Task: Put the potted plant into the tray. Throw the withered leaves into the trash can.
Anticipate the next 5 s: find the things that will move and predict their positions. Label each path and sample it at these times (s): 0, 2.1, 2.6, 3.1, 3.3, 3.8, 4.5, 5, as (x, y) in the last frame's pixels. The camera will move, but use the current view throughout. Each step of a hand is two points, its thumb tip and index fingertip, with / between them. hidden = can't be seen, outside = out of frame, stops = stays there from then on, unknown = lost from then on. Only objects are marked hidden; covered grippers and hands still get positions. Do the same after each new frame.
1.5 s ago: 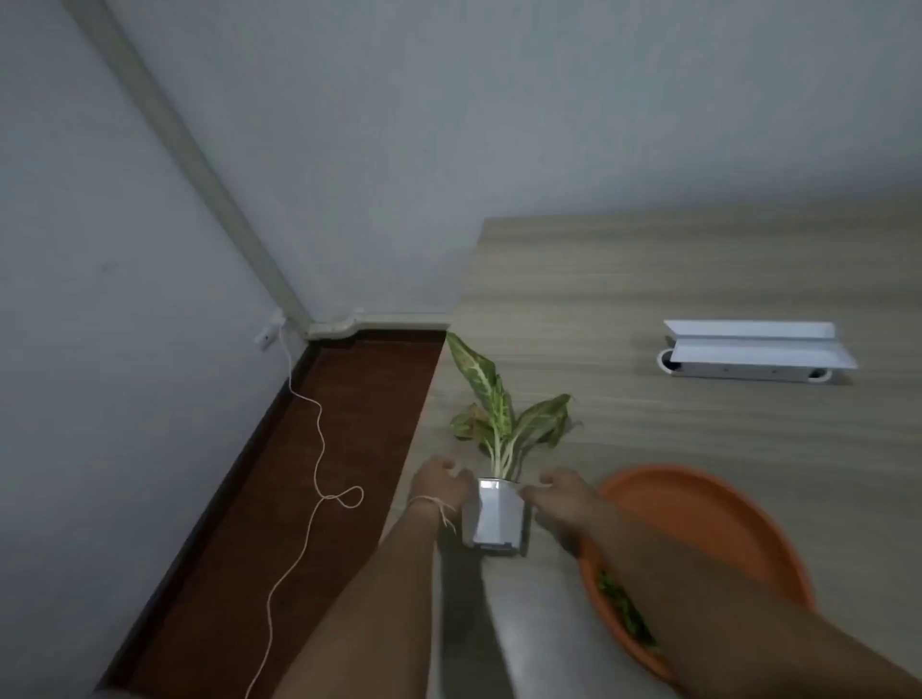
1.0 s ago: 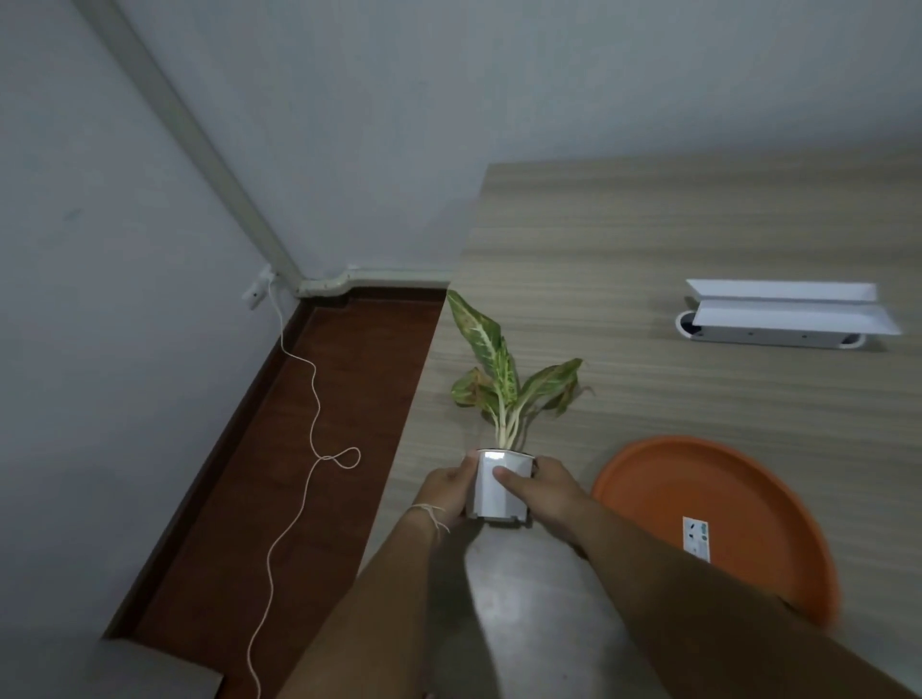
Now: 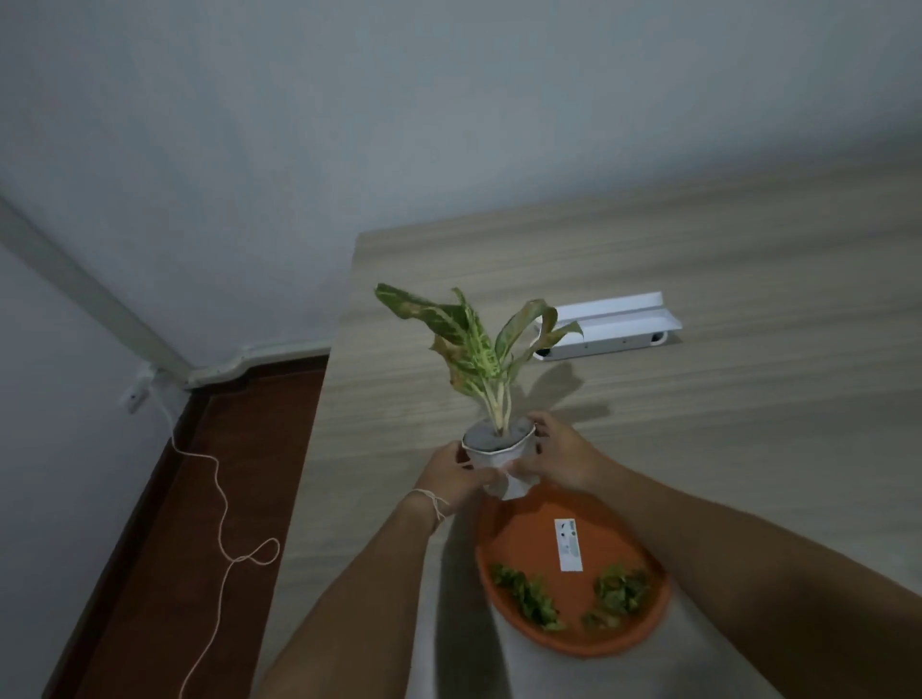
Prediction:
potted plant in white pot: (500, 429) (560, 464) stops
bunch of withered leaves: (527, 595) (527, 595) (524, 594) (534, 599) (540, 593) (543, 548) (470, 523) (301, 643)
left hand: (500, 481)/(497, 450) (518, 605)/(529, 574) unknown
right hand: (505, 467)/(518, 422) (568, 595)/(567, 570) (530, 602)/(523, 578) (545, 583)/(548, 590) (555, 567)/(549, 576) (572, 545)/(577, 563) (469, 531)/(469, 542) (282, 668)/(281, 672)

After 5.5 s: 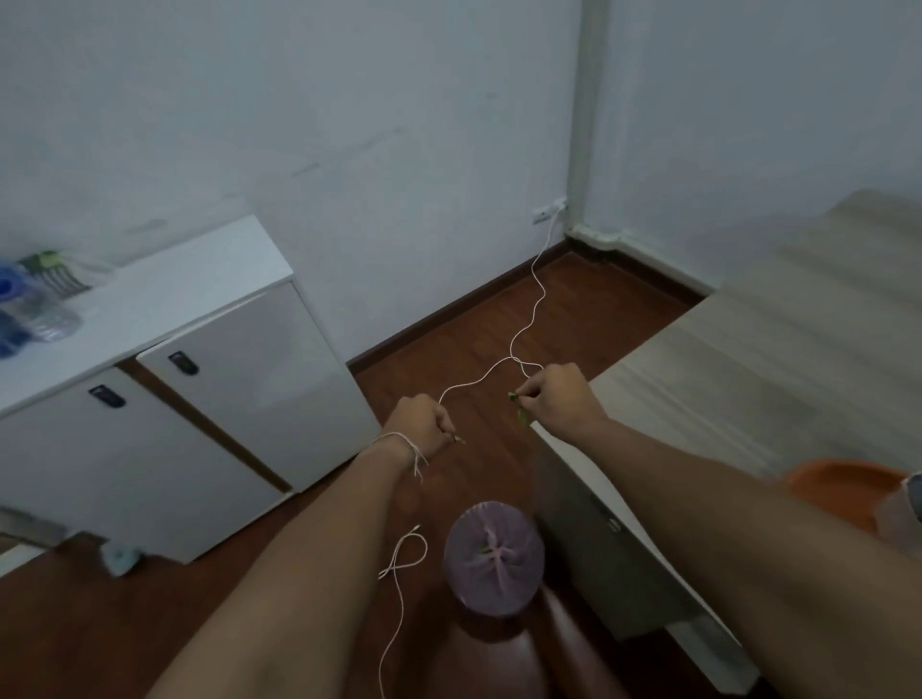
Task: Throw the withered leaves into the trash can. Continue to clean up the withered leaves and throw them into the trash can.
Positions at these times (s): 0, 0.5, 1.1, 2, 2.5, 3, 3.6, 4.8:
bunch of withered leaves: (519, 405) (476, 460) (495, 539) (486, 551) stops
left hand: (449, 440)/(452, 439) (438, 489)/(440, 489) (468, 534)/(466, 537) (472, 527)/(473, 535) (452, 499)/(454, 498) (482, 382)/(482, 378) (669, 361)/(662, 343) (873, 599)/(867, 587)
right hand: (523, 399)/(517, 402) (471, 460)/(470, 458) (505, 529)/(514, 532) (498, 531)/(496, 531) (496, 507)/(493, 491) (554, 394)/(546, 378) (831, 407)/(831, 450) outside

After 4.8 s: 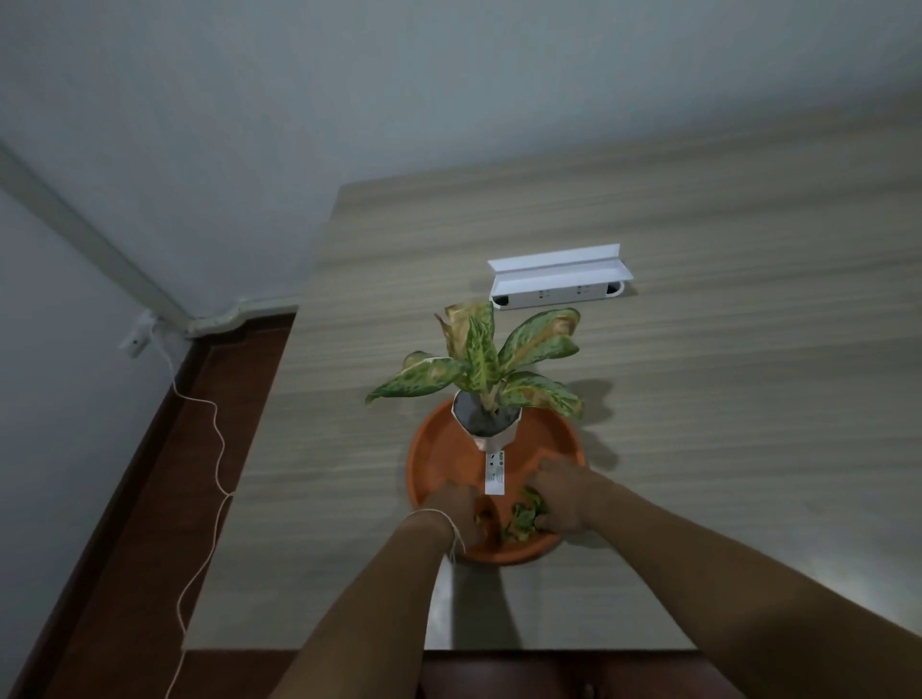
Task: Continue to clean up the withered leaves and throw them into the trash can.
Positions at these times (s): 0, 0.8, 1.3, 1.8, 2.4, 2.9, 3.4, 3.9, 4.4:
bunch of withered leaves: (526, 512) (519, 506) (506, 479) (479, 481) (395, 494) (167, 642) outside outside outside
left hand: (487, 521)/(486, 507) (481, 514)/(485, 512) (470, 498)/(474, 497) (447, 497)/(444, 496) (307, 563)/(312, 560) outside outside outside outside
right hand: (538, 522)/(532, 486) (541, 492)/(531, 496) (534, 460)/(524, 460) (510, 462)/(499, 461) (411, 492)/(406, 497) (186, 626)/(178, 631) outside outside outside

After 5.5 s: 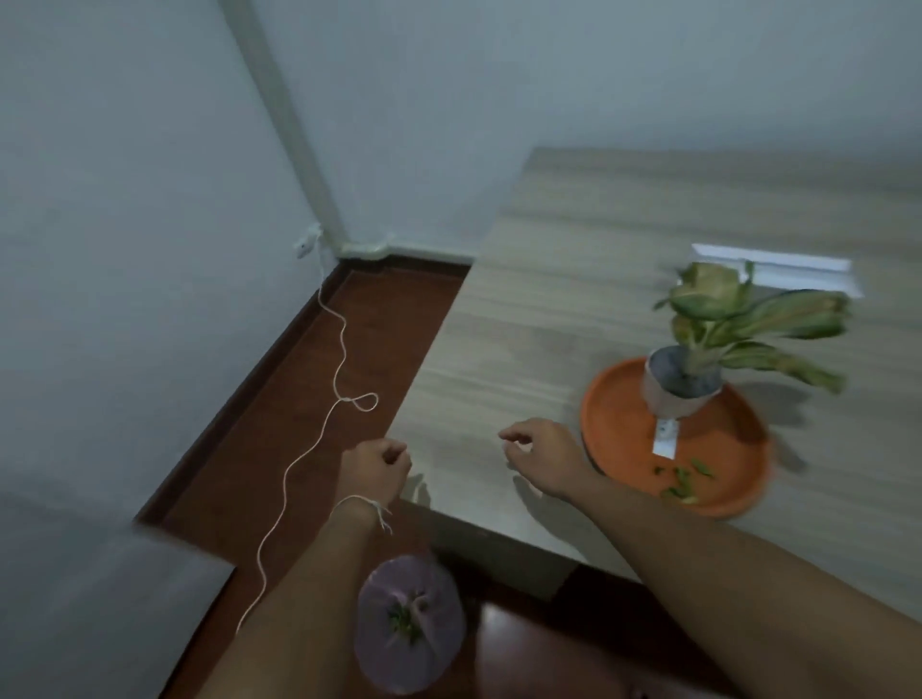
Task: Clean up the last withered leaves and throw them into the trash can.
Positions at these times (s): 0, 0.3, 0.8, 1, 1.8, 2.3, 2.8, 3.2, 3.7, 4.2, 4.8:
small bunch of withered leaf scraps: (681, 483) (681, 483) (681, 483) (687, 482) (680, 471) (710, 461) (640, 453) (512, 447) (348, 525) (315, 581) (345, 609)
left hand: (406, 459)/(406, 455) (555, 438)/(550, 423) (689, 492)/(674, 475) (689, 487)/(671, 474) (675, 461)/(664, 462) (648, 435)/(638, 445) (558, 434)/(553, 440) (414, 487)/(408, 485) (288, 581)/(285, 582) (292, 622)/(291, 618) (322, 612)/(324, 609)
right hand: (508, 445)/(500, 439) (636, 436)/(632, 430) (716, 483)/(722, 472) (695, 497)/(689, 465) (707, 483)/(700, 487) (705, 441)/(700, 447) (637, 439)/(638, 450) (516, 443)/(512, 445) (354, 523)/(346, 529) (327, 569)/(325, 575) (352, 583)/(355, 589)

